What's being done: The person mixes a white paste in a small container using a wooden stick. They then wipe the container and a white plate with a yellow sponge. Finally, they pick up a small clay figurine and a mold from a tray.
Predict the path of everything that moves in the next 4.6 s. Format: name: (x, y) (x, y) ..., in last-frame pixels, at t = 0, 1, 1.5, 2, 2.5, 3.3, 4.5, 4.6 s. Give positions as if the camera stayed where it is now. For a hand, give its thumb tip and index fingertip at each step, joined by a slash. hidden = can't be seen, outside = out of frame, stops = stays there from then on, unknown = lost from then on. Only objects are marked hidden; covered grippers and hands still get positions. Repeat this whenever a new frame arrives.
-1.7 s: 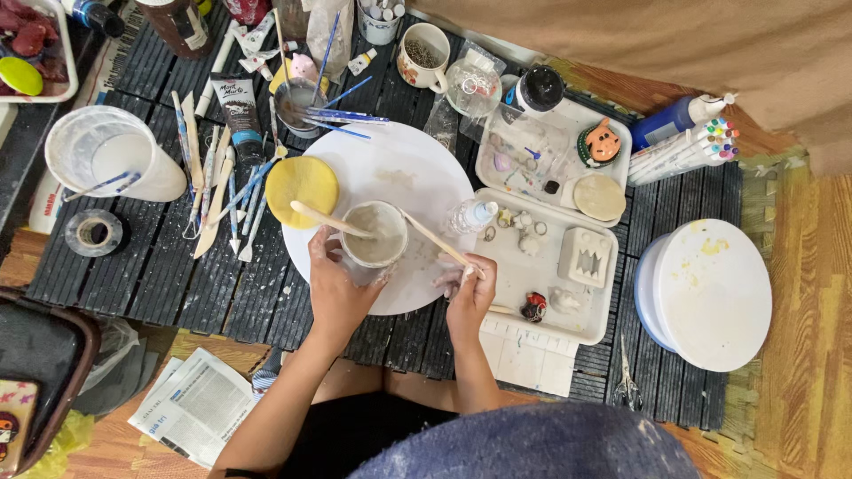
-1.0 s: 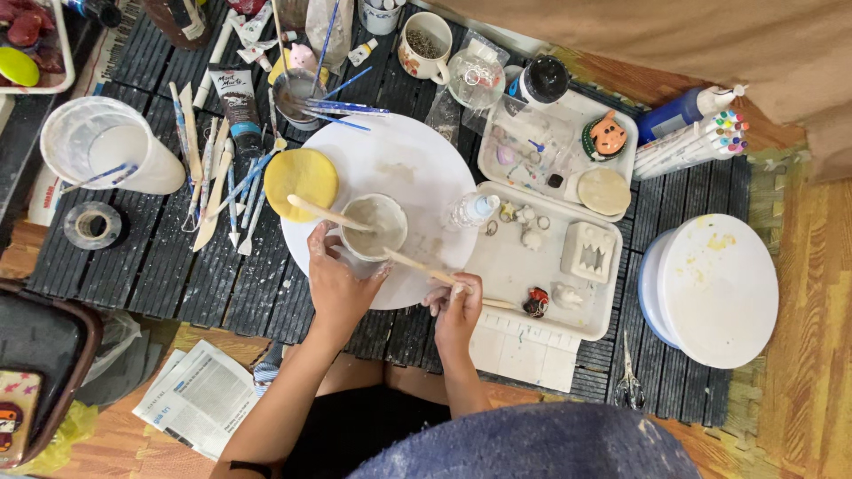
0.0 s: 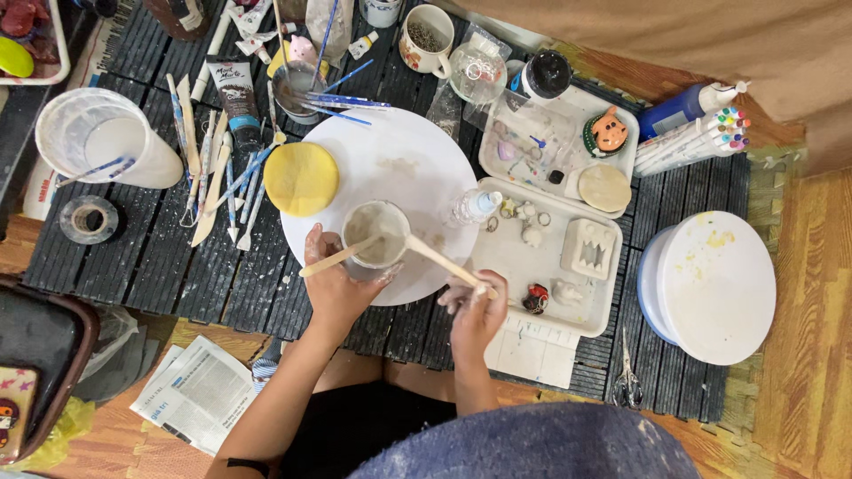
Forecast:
small round container of white paste: (375, 238) (374, 237) (369, 230) (350, 211) (324, 219) (327, 225) (338, 213) (339, 212)
wooden sculpting spatula: (449, 266) (432, 262) (461, 245) (411, 254) (426, 249) (388, 238) (381, 258) (383, 257)
left hand: (394, 264)/(352, 243) (396, 268)/(325, 224) (375, 273)/(314, 207) (379, 239)/(300, 180) (329, 261)/(281, 180) (360, 252)/(272, 209) (372, 238)/(274, 202) (372, 236)/(278, 200)
right hand: (482, 285)/(473, 277) (456, 287)/(463, 277) (508, 274)/(498, 265) (428, 289)/(432, 282) (445, 284)/(450, 273) (407, 262)/(407, 247) (404, 272)/(401, 262) (403, 272)/(403, 262)

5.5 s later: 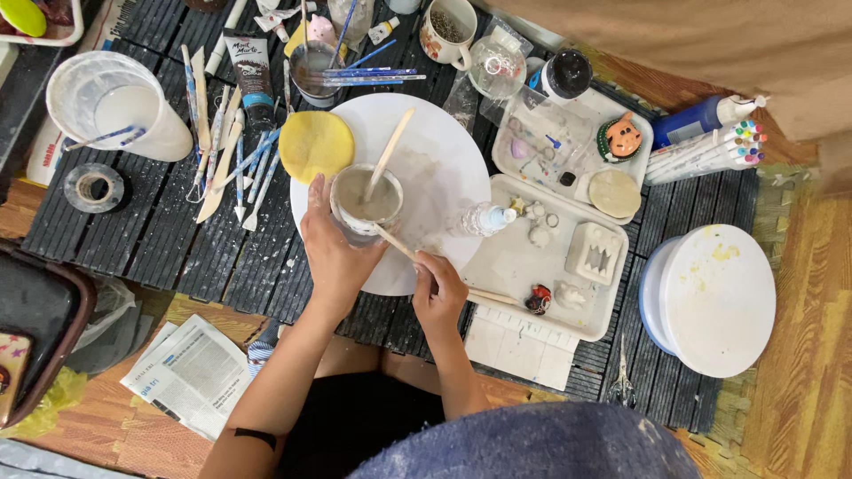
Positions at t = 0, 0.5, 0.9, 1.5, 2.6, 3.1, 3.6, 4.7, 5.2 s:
small round container of white paste: (366, 201) (392, 210) (390, 216) (389, 217) (389, 336) (406, 361) (413, 396) (411, 408) outside
flat wooden mixing stick: (387, 156) (387, 156) (387, 156) (387, 156) (387, 156) (387, 156) (387, 156) (387, 156) (367, 333)
wooden sculpting spatula: (401, 247) (398, 251) (424, 250) (419, 249) (473, 288) (494, 287) (488, 315) (458, 329) (477, 325)
left hand: (391, 233)/(319, 182) (414, 241)/(318, 185) (413, 248)/(346, 184) (405, 249)/(371, 194) (405, 289)/(342, 226) (412, 304)/(352, 247) (406, 325)/(359, 245) (414, 327)/(348, 249) (356, 322)/(361, 303)
right hand: (421, 262)/(421, 251) (419, 268)/(417, 254) (433, 269)/(439, 255) (447, 274)/(445, 265) (488, 302)/(489, 290) (513, 298)/(511, 292) (504, 328)/(502, 317) (471, 339)/(467, 326) (505, 344)/(492, 325)

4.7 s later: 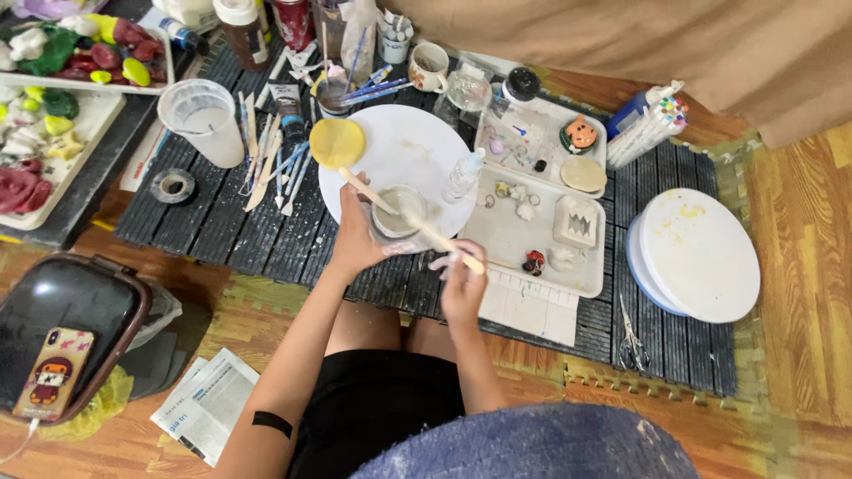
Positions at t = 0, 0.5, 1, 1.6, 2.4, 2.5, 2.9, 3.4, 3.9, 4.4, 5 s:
flat wooden mixing stick: (369, 192) (369, 201) (361, 214) (356, 223) (363, 220) (358, 218) (348, 220) (333, 221) (351, 224) (369, 230) (376, 226)
wooden sculpting spatula: (446, 243) (463, 244) (453, 236) (386, 234) (396, 230) (393, 228) (390, 228) (408, 226) (406, 224) (390, 247) (403, 260)
left hand: (411, 245)/(358, 176) (363, 210)/(366, 192) (364, 212)/(360, 201) (333, 218)/(351, 219) (335, 236)/(350, 230) (323, 237)/(343, 231) (311, 231)/(330, 232) (317, 226)/(323, 228) (336, 235)/(335, 212) (357, 262)/(362, 240) (372, 251)/(372, 244)
right hand: (457, 250)/(453, 242) (487, 255)/(475, 245) (476, 255)/(464, 241) (408, 277)/(395, 269) (412, 270)/(403, 268) (409, 269)/(402, 268) (409, 265)/(400, 264) (429, 268)/(416, 265) (422, 262)/(412, 257) (413, 276)/(408, 253) (413, 275)/(421, 276)

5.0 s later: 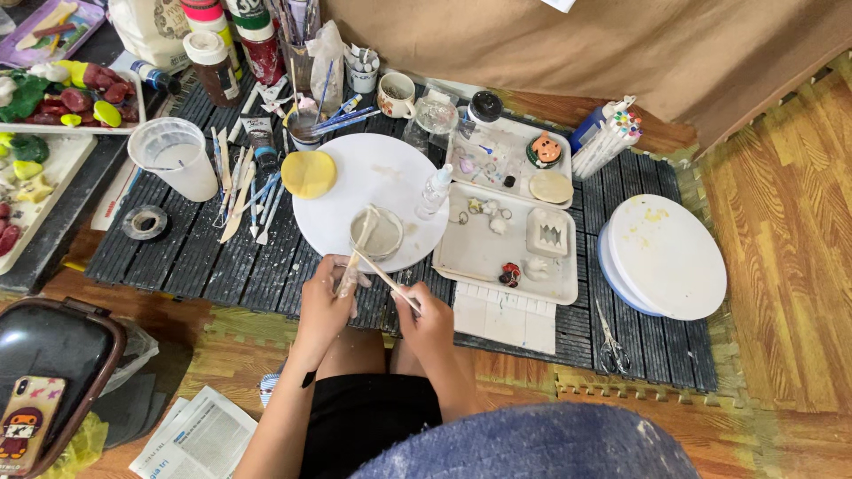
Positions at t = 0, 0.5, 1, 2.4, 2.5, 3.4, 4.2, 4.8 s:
flat wooden mixing stick: (358, 249) (356, 258) (354, 259) (339, 236) (337, 236) (344, 245) (353, 247) (355, 243)
wooden sculpting spatula: (386, 279) (399, 254) (399, 241) (413, 245) (402, 244) (421, 235) (378, 270) (417, 234)
left hand: (356, 273)/(355, 267) (360, 281)/(353, 267) (357, 283)/(352, 269) (327, 261)/(325, 255) (320, 260)/(323, 254) (330, 266)/(328, 250) (347, 275)/(348, 267) (344, 277)/(340, 267)
right hand: (397, 294)/(404, 294) (407, 270)/(413, 277) (409, 257)/(419, 265) (420, 268)/(425, 251) (415, 269)/(417, 253) (437, 266)/(441, 250) (406, 294)/(398, 278) (437, 262)/(435, 244)

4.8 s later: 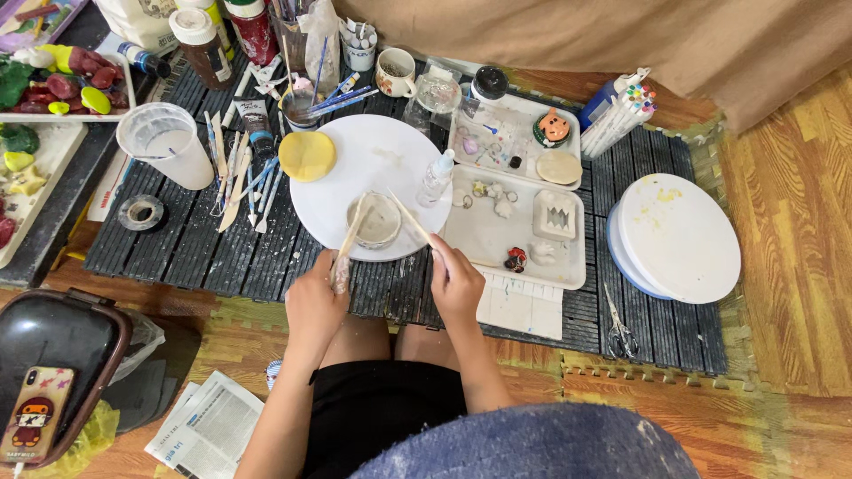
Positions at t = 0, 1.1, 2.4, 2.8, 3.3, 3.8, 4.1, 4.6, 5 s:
flat wooden mixing stick: (351, 234) (355, 239) (350, 239) (357, 240) (365, 231) (368, 233) (371, 233) stops
wooden sculpting spatula: (415, 225) (410, 228) (394, 238) (417, 229) (398, 251) (424, 237) (406, 236) (424, 228) (408, 239)
left hand: (341, 270)/(337, 260) (337, 265)/(338, 244) (338, 268)/(340, 242) (334, 264)/(335, 251) (346, 266)/(348, 244) (349, 268)/(350, 244) (354, 266)/(356, 242) (359, 263)/(357, 250) (359, 267)/(363, 251)
right hand: (437, 253)/(434, 235) (437, 260)/(433, 244) (419, 266)/(415, 257) (436, 256)/(436, 248) (418, 271)/(418, 271) (444, 262)/(446, 258) (427, 266)/(427, 264) (447, 260)/(451, 253) (431, 263)/(435, 261)

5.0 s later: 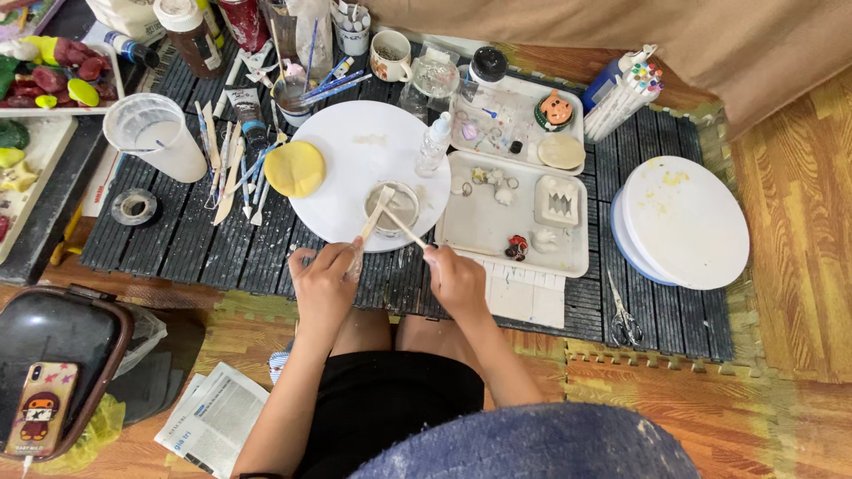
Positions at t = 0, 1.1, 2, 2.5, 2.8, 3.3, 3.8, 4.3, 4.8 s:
small round container of white paste: (391, 209) (391, 209) (391, 209) (391, 209) (391, 209) (391, 209) (392, 213) (390, 194) (396, 176)
flat wooden mixing stick: (371, 222) (333, 234) (435, 255) (458, 241) stops
wooden sculpting spatula: (405, 229) (437, 229) (501, 258) (482, 254) (468, 249) stops
left hand: (354, 260)/(358, 243) (323, 252)/(315, 241) (419, 277)/(429, 262) (441, 274)/(458, 245) (441, 288)/(449, 254) (345, 224)/(349, 215) (338, 195)/(334, 182) (358, 180)/(355, 163) (355, 174)/(352, 152)
right hand: (428, 254)/(433, 252) (461, 254)/(457, 248) (515, 280)/(515, 272) (480, 274)/(488, 264) (483, 283)/(501, 254) (438, 234)/(449, 208) (385, 253)/(424, 206) (384, 234)/(423, 180) (416, 220)/(434, 190)

